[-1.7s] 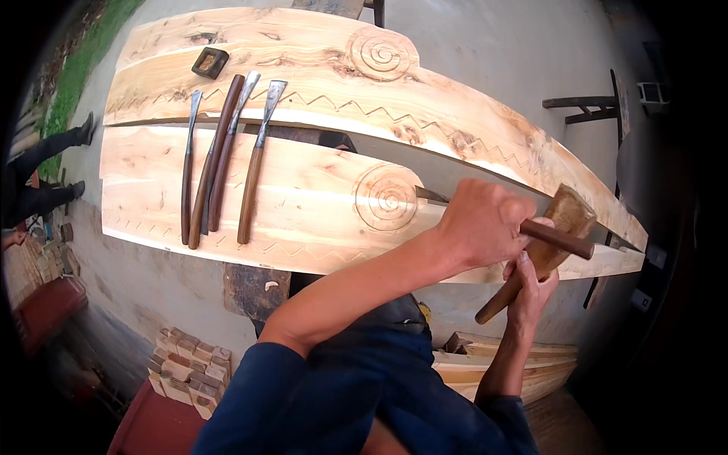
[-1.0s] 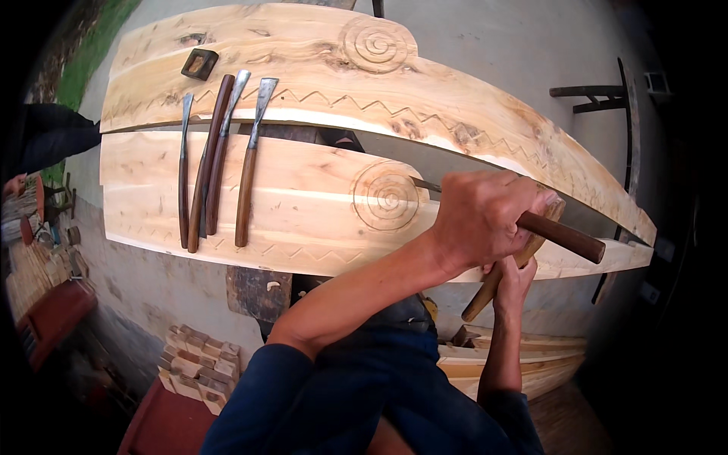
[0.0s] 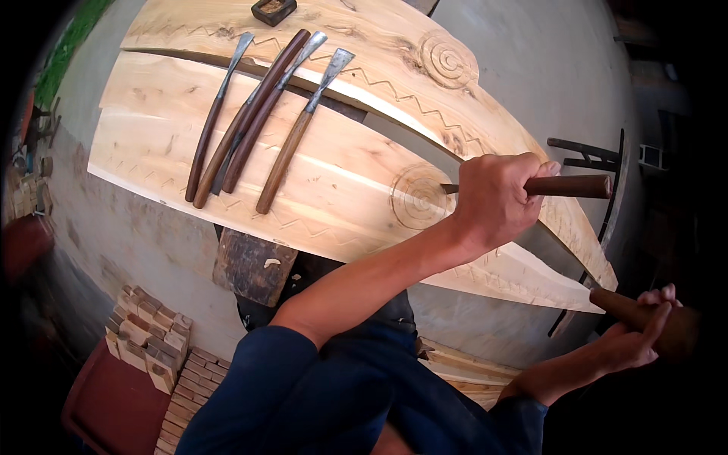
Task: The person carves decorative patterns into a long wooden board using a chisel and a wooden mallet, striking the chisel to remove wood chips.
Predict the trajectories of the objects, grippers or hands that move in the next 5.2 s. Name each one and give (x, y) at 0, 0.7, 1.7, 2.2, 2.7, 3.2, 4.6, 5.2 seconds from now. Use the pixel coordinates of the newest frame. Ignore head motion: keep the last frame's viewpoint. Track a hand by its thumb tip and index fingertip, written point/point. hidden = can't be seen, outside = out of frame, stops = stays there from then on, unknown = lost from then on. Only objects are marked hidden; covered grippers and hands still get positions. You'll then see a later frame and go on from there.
chisel with dark wooden handle: (532, 187) (535, 202) (533, 209) (527, 207) (525, 194) (455, 125) (488, 126) (507, 163)
wooden mallet: (651, 320) (666, 324) (669, 270) (596, 267) (514, 254) (505, 252) stops
left hand: (551, 173)/(522, 193) (553, 189)/(528, 203) (544, 190)/(518, 208) (549, 199)/(516, 208) (544, 187)/(519, 207) (493, 97)/(457, 156) (525, 112)/(490, 156) (543, 171)/(497, 186)

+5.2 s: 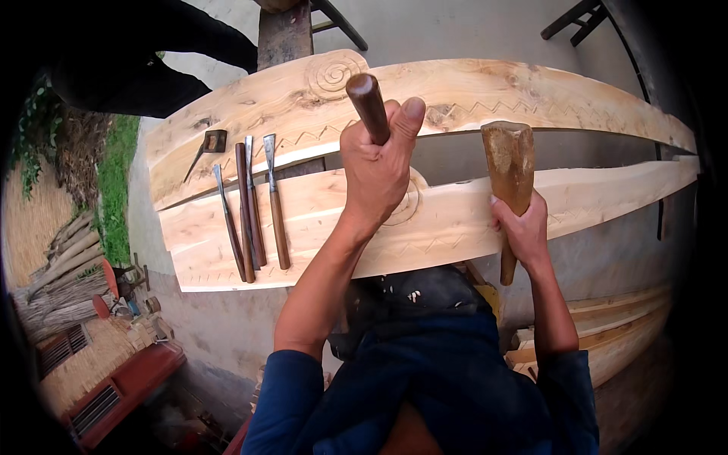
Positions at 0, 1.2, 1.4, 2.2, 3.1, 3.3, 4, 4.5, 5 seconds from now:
chisel with dark wooden handle: (378, 130) (401, 150) (405, 149) (127, 187) (220, 162) (251, 150) (275, 142) (285, 137) (332, 104)
wooden mallet: (512, 184) (516, 102) (519, 125) (473, 200) (479, 209) stops
left hand: (417, 102)/(399, 151) (433, 128)/(419, 156) (435, 132)/(420, 154) (111, 161)/(140, 181) (216, 123)/(248, 166) (253, 110)/(280, 158) (282, 102)/(303, 151) (296, 97)/(313, 143) (352, 68)/(359, 118)
right hand: (493, 198)/(501, 195) (571, 122)/(562, 68) (565, 127)/(572, 87) (455, 225)/(459, 223) (457, 234)/(459, 227) (459, 235)/(461, 227) (460, 240)/(464, 226) (459, 242)/(465, 223) (458, 241)/(461, 228)

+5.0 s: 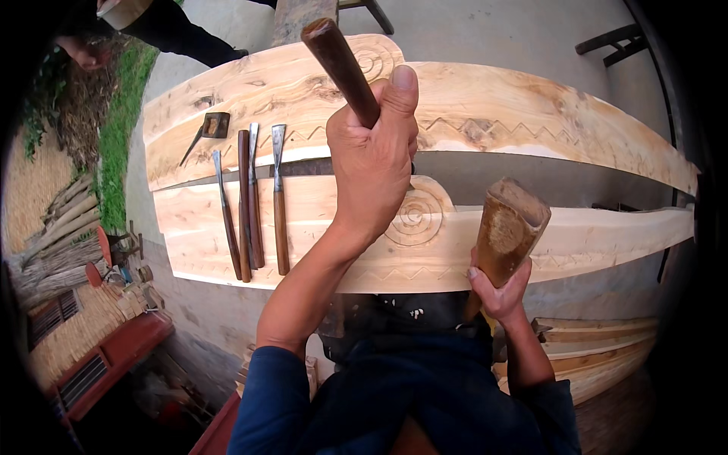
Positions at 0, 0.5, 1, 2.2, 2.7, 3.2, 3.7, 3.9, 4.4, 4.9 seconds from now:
chisel with dark wooden handle: (367, 111) (366, 152) (338, 171) (413, 163) (434, 160) (419, 165) (388, 162) (259, 180) (323, 156) (361, 154)
wooden mallet: (505, 241) (499, 232) (621, 318) hidden hidden (572, 116) (665, 109) (574, 204) (521, 207) (520, 206)
left hand: (400, 68)/(398, 134) (402, 111)/(397, 167) (378, 134)/(380, 181) (478, 157)/(439, 180) (489, 155)/(431, 192) (479, 152)/(419, 191) (413, 135)/(398, 184) (260, 128)/(301, 183) (361, 110)/(358, 178) unknown

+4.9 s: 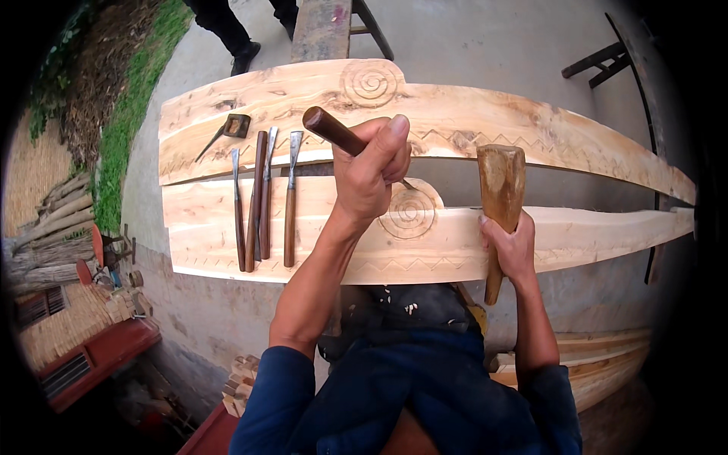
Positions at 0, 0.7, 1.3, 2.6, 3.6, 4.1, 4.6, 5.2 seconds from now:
chisel with dark wooden handle: (374, 145) (413, 147) (417, 157) (318, 151) (370, 170) (409, 167) (421, 165) (422, 173)
wooden mallet: (502, 205) (517, 182) (513, 117) (491, 206) (500, 195) (499, 152) hidden (560, 146)
right hand: (484, 218)/(488, 221) (495, 214)/(510, 196) (572, 144)/(570, 85) (474, 221)/(477, 224) (478, 219)/(483, 212) (581, 174)/(581, 136) unknown

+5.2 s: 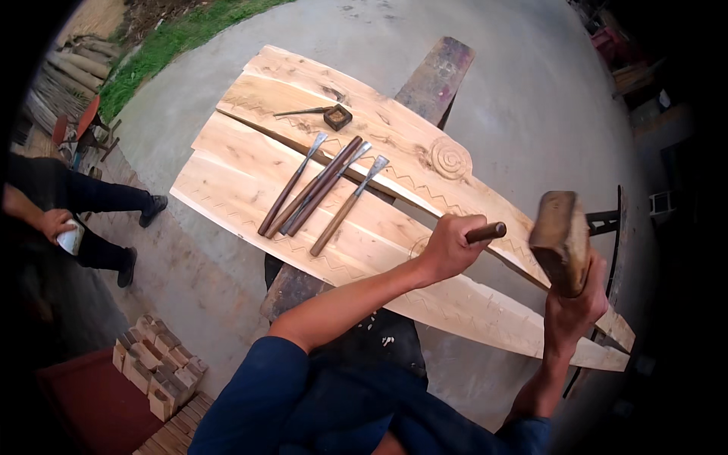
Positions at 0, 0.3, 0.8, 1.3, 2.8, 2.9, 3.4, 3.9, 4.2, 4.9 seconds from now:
chisel with dark wooden handle: (471, 237) (474, 218) (411, 190) (409, 188) (443, 211) (448, 210) (456, 214) (454, 212) (396, 190) (419, 193)
wooden mallet: (563, 250) (501, 289) (478, 294) (479, 292) (523, 198) (578, 179) (649, 264) (525, 211) (533, 275) (474, 289)
left hand: (492, 230)/(476, 235) (505, 223)/(469, 236) (436, 168)/(418, 209) (433, 167)/(415, 205) (474, 202)/(445, 227) (477, 204)/(449, 229) (481, 211)/(451, 231) (479, 212)/(453, 233) (421, 163)/(410, 204) (445, 179)/(427, 211)
right hand: (558, 269)/(574, 253) (477, 295)/(476, 296) (458, 304)/(457, 305) (460, 303)/(457, 304) (556, 204)/(562, 199) (588, 196)/(606, 174) (654, 225)/(659, 221) (549, 239)/(554, 224) (507, 284)/(506, 282) (457, 300)/(463, 300)

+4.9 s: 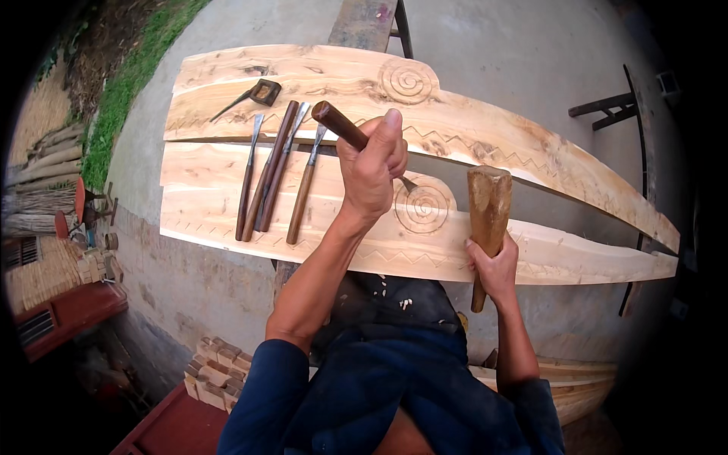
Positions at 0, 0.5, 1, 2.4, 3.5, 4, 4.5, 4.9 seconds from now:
chisel with dark wooden handle: (361, 141) (362, 139) (387, 135) (441, 155) (184, 74) (220, 41) (222, 150) (250, 190)
wooden mallet: (487, 223) (486, 222) (485, 222) (659, 141) (483, 211) stops
left hand: (387, 112)/(381, 158) (387, 110)/(383, 157) (418, 113)/(403, 157) (474, 143)/(443, 170) (180, 43)/(197, 72) (229, 18)/(236, 48) (145, 139)/(172, 161) (187, 178)/(205, 200)
right hand: (469, 241)/(478, 239) (469, 242)/(477, 238) (469, 243)/(478, 233) (576, 158)/(594, 157) (462, 231)/(464, 227) (461, 229)/(463, 225) (457, 225)/(464, 221) (461, 228)/(462, 227)

